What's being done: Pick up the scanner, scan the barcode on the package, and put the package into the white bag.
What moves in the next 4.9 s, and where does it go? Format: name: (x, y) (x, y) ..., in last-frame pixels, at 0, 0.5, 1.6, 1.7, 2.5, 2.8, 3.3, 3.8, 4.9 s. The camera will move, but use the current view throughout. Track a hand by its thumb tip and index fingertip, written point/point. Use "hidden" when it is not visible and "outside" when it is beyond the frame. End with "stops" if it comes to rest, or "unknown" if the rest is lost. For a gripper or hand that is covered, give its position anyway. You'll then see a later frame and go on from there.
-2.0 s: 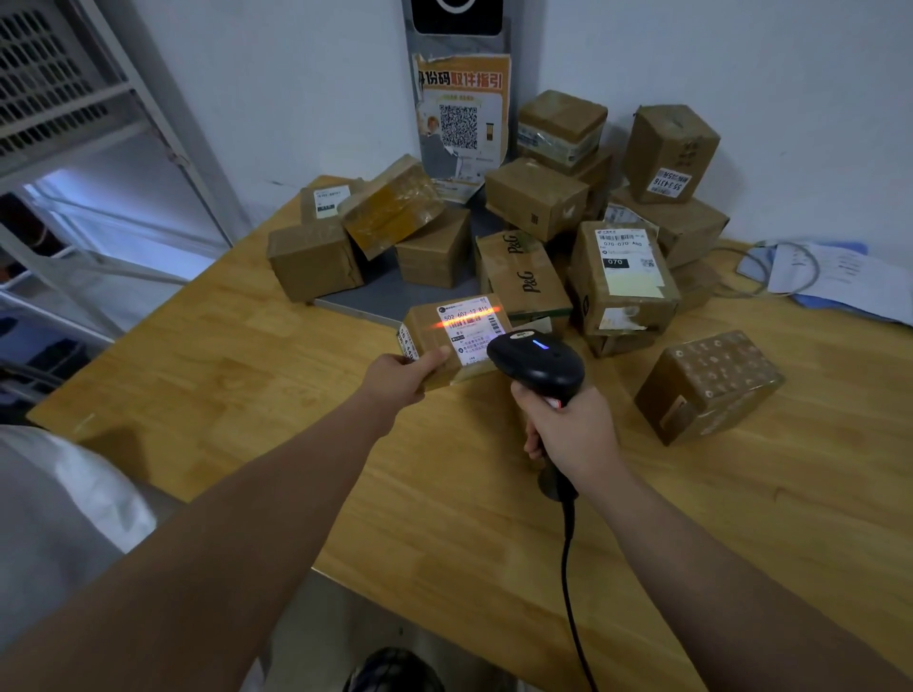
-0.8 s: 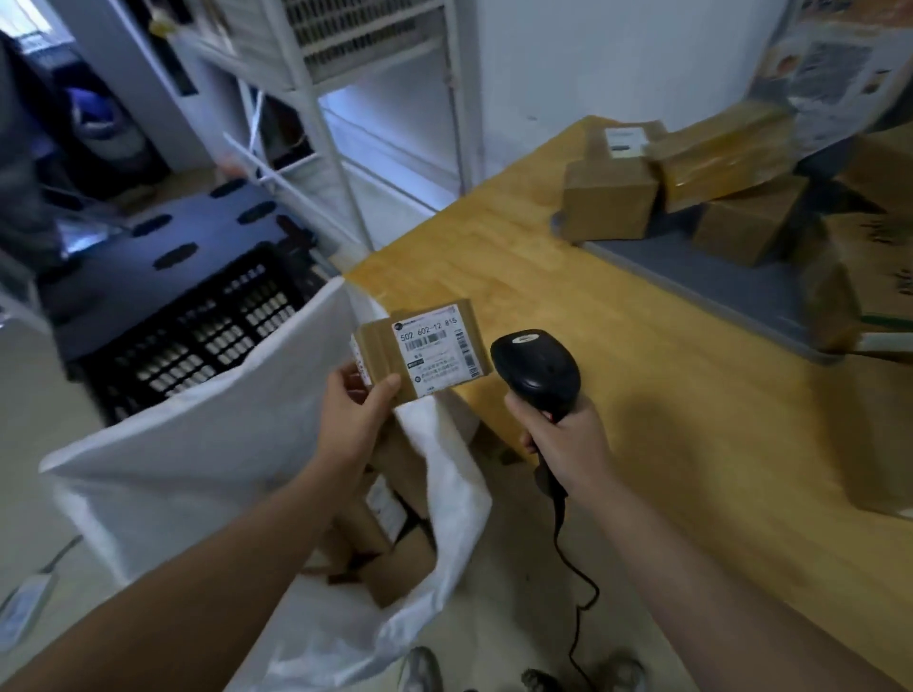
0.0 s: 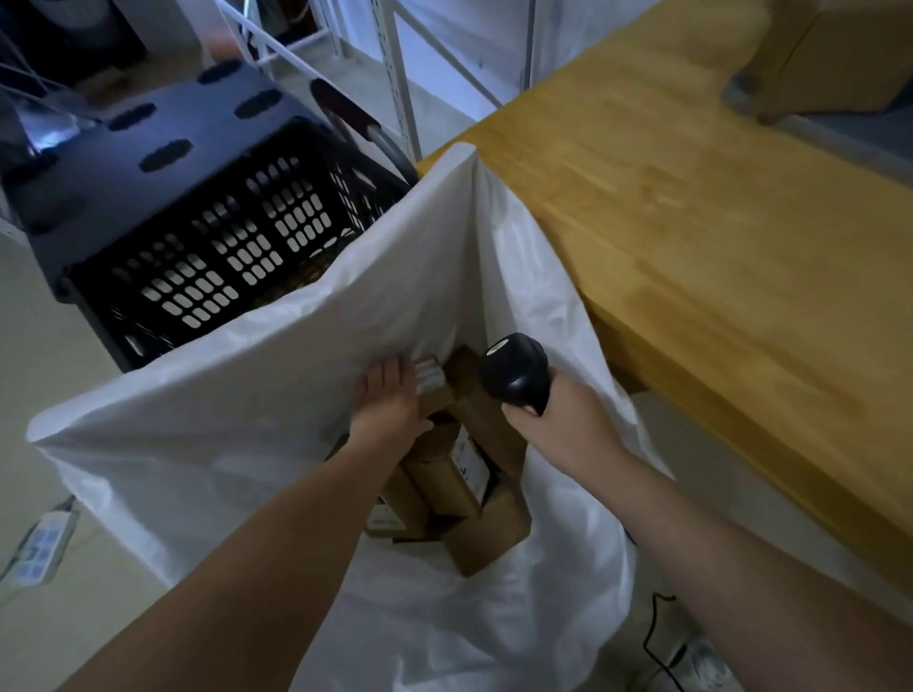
black handheld barcode scanner: (516, 374) (629, 339) outside outside outside outside outside outside outside
left hand: (427, 443)/(397, 369) (523, 359)/(515, 310) outside outside outside outside outside outside outside
right hand: (507, 402)/(525, 411) (608, 375)/(644, 395) outside outside outside outside outside outside outside

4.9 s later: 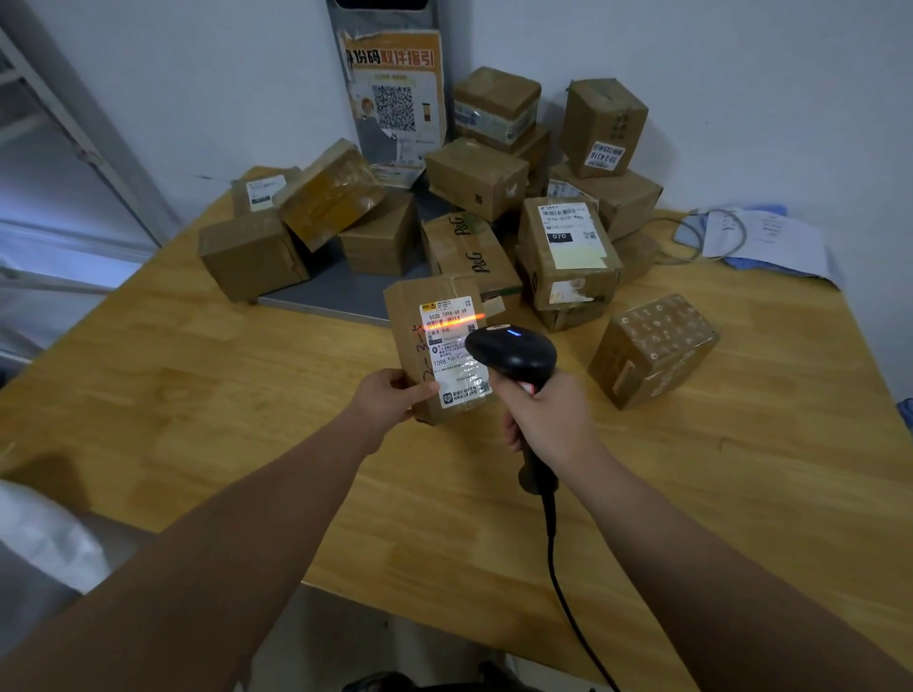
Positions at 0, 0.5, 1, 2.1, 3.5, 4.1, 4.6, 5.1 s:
black handheld barcode scanner: (521, 374) (343, 405) (34, 577) (121, 527) (695, 353) (755, 366) (648, 304) (568, 306)
flat cardboard box with handwriting and white label: (441, 344) (276, 406) outside (112, 598) hidden hidden hidden hidden
cardboard box with patterned tape: (653, 350) (653, 350) (653, 350) (653, 350) (653, 350) (638, 338) (565, 264) (496, 356)
left hand: (435, 385)/(421, 376) (267, 449)/(249, 443) outside (62, 601)/(52, 586) (586, 354)/(573, 321) (648, 366)/(601, 318) (533, 334)/(537, 253) (501, 339)/(513, 246)
right hand: (491, 373)/(498, 403) (314, 419)/(320, 444) (26, 630)/(44, 611) (129, 562)/(117, 544) (666, 354)/(674, 369) (722, 335)/(724, 354) (626, 236)/(607, 266) (533, 352)/(535, 325)

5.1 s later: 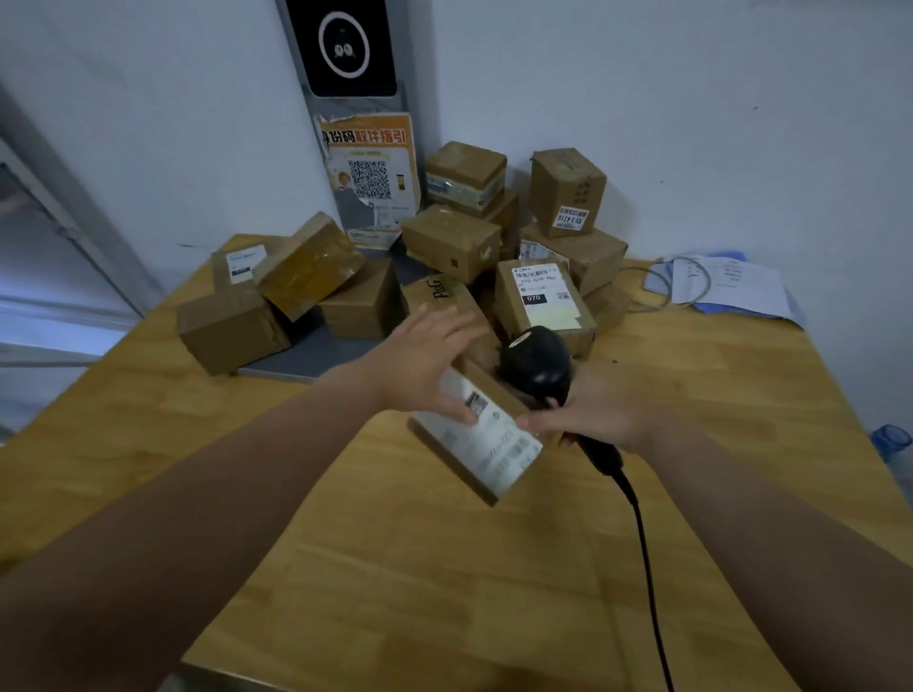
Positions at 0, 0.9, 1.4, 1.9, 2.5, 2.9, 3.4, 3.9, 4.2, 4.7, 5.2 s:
black handheld barcode scanner: (545, 378) (558, 370) (516, 400) (505, 401) (499, 389) (467, 405) (295, 493) outside outside outside outside
cardboard box with patterned tape: (478, 431) (467, 371) (416, 393) (404, 393) (411, 405) (383, 430) (183, 510) outside outside outside outside
left hand: (482, 413)/(488, 319) (452, 394)/(445, 393) (422, 416)/(406, 412) (408, 414)/(392, 415) (408, 419)/(394, 437) (385, 441)/(375, 460) (220, 523)/(220, 528) outside outside outside outside
right hand: (514, 427)/(514, 398) (510, 360)/(534, 344) (471, 407)/(493, 433) (470, 420)/(485, 445) (468, 408)/(478, 423) (437, 429)/(448, 445) (260, 535)/(281, 554) outside outside outside outside

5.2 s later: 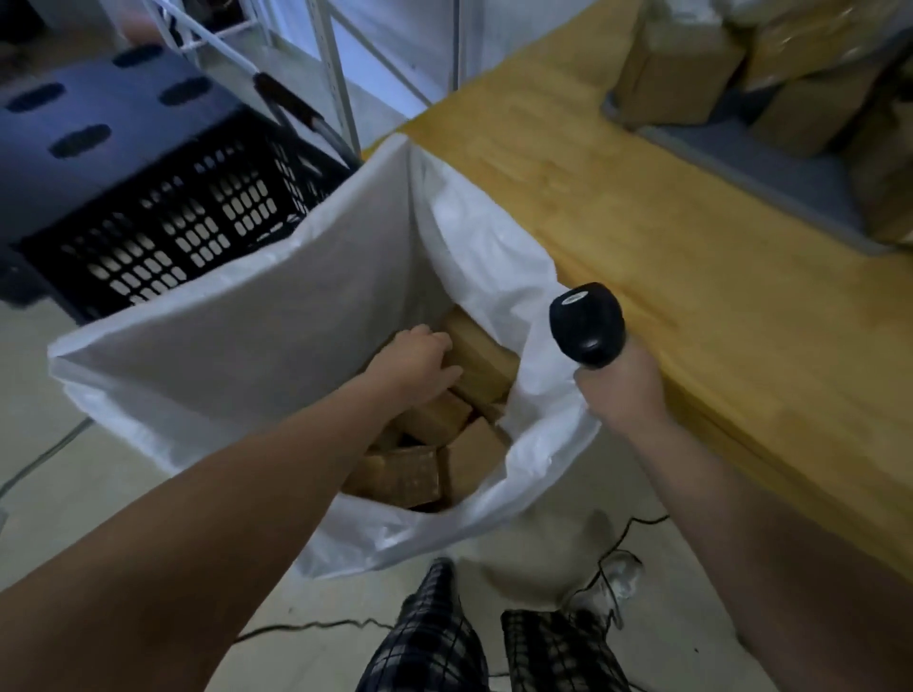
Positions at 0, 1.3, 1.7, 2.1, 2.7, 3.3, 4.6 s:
black handheld barcode scanner: (588, 327) outside outside outside outside outside outside
cardboard box with 070 label and yellow note: hidden outside outside outside outside (893, 149) (881, 143)
left hand: (459, 366)/(444, 350) outside outside outside outside (892, 168)/(831, 126) (876, 161)/(802, 142)
right hand: (586, 374)/(593, 363) outside outside outside outside outside outside

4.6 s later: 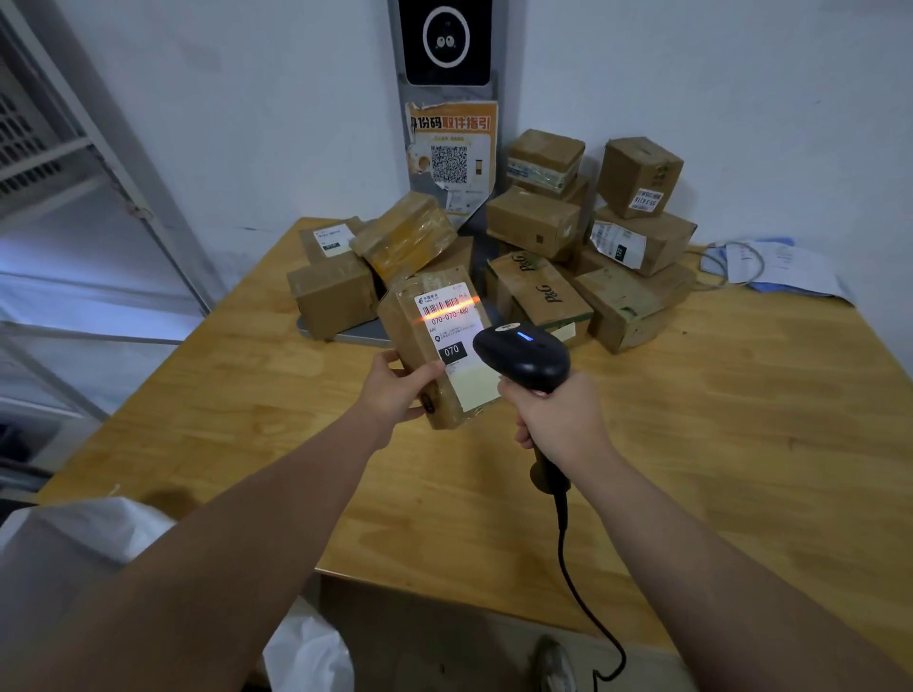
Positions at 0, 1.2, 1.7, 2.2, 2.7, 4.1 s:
black handheld barcode scanner: (529, 371) (249, 623) (278, 579) (258, 609) (420, 509) (596, 287)
cardboard box with 070 label and yellow note: (442, 347) outside outside outside hidden hidden
left hand: (443, 363)/(405, 352) outside outside outside (288, 602)/(264, 555) (533, 296)/(500, 311)
right hand: (501, 384)/(512, 405) outside/(257, 618) (273, 620)/(263, 630) (273, 652)/(276, 605) (429, 549)/(433, 512) (571, 285)/(576, 281)

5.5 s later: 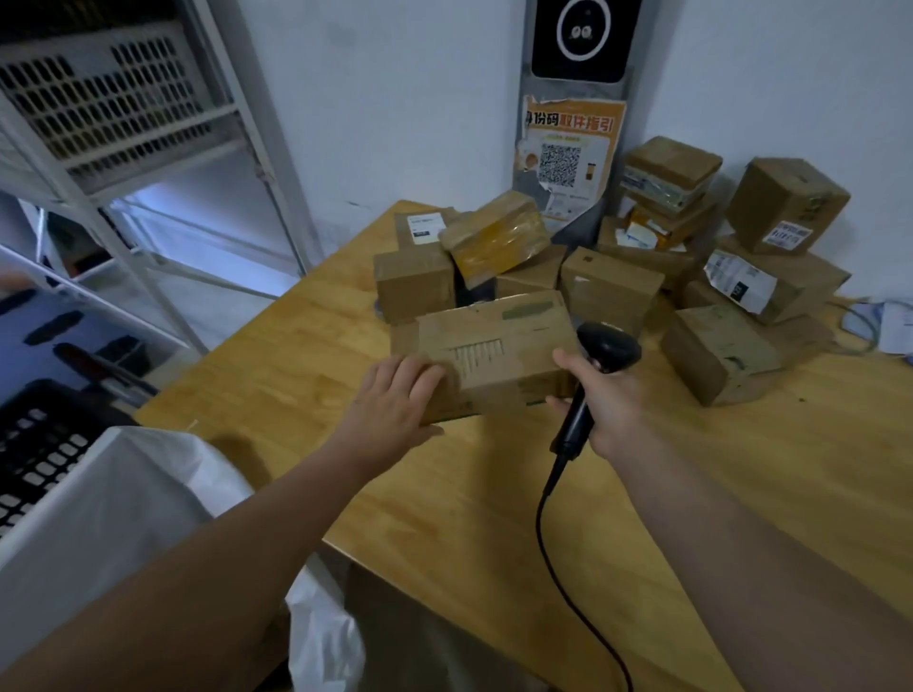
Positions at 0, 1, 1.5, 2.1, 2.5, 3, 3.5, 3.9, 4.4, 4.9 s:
black handheld barcode scanner: (595, 374) (544, 401) (550, 459) (622, 441) (586, 447) (597, 391) (594, 416) (592, 416) (554, 409) (378, 482)
P&G cardboard box with green stripe: (485, 355) (467, 364) (481, 456) (499, 444) (528, 462) (518, 404) (498, 389) (493, 388) (472, 391) (252, 499)
left hand: (439, 436)/(432, 367) (471, 389)/(450, 351) (481, 486)/(494, 402) (531, 438)/(478, 404) (515, 440)/(501, 435) (517, 404)/(476, 354) (506, 396)/(455, 342) (504, 396)/(450, 344) (479, 399)/(422, 354) (271, 499)/(200, 461)
right hand: (551, 356)/(561, 353) (486, 398)/(501, 375) (507, 469)/(518, 460) (587, 427)/(594, 426) (542, 457)/(554, 436) (558, 384)/(568, 390) (564, 423)/(568, 447) (563, 423)/(567, 445) (522, 423)/(527, 433) (339, 526)/(350, 521)

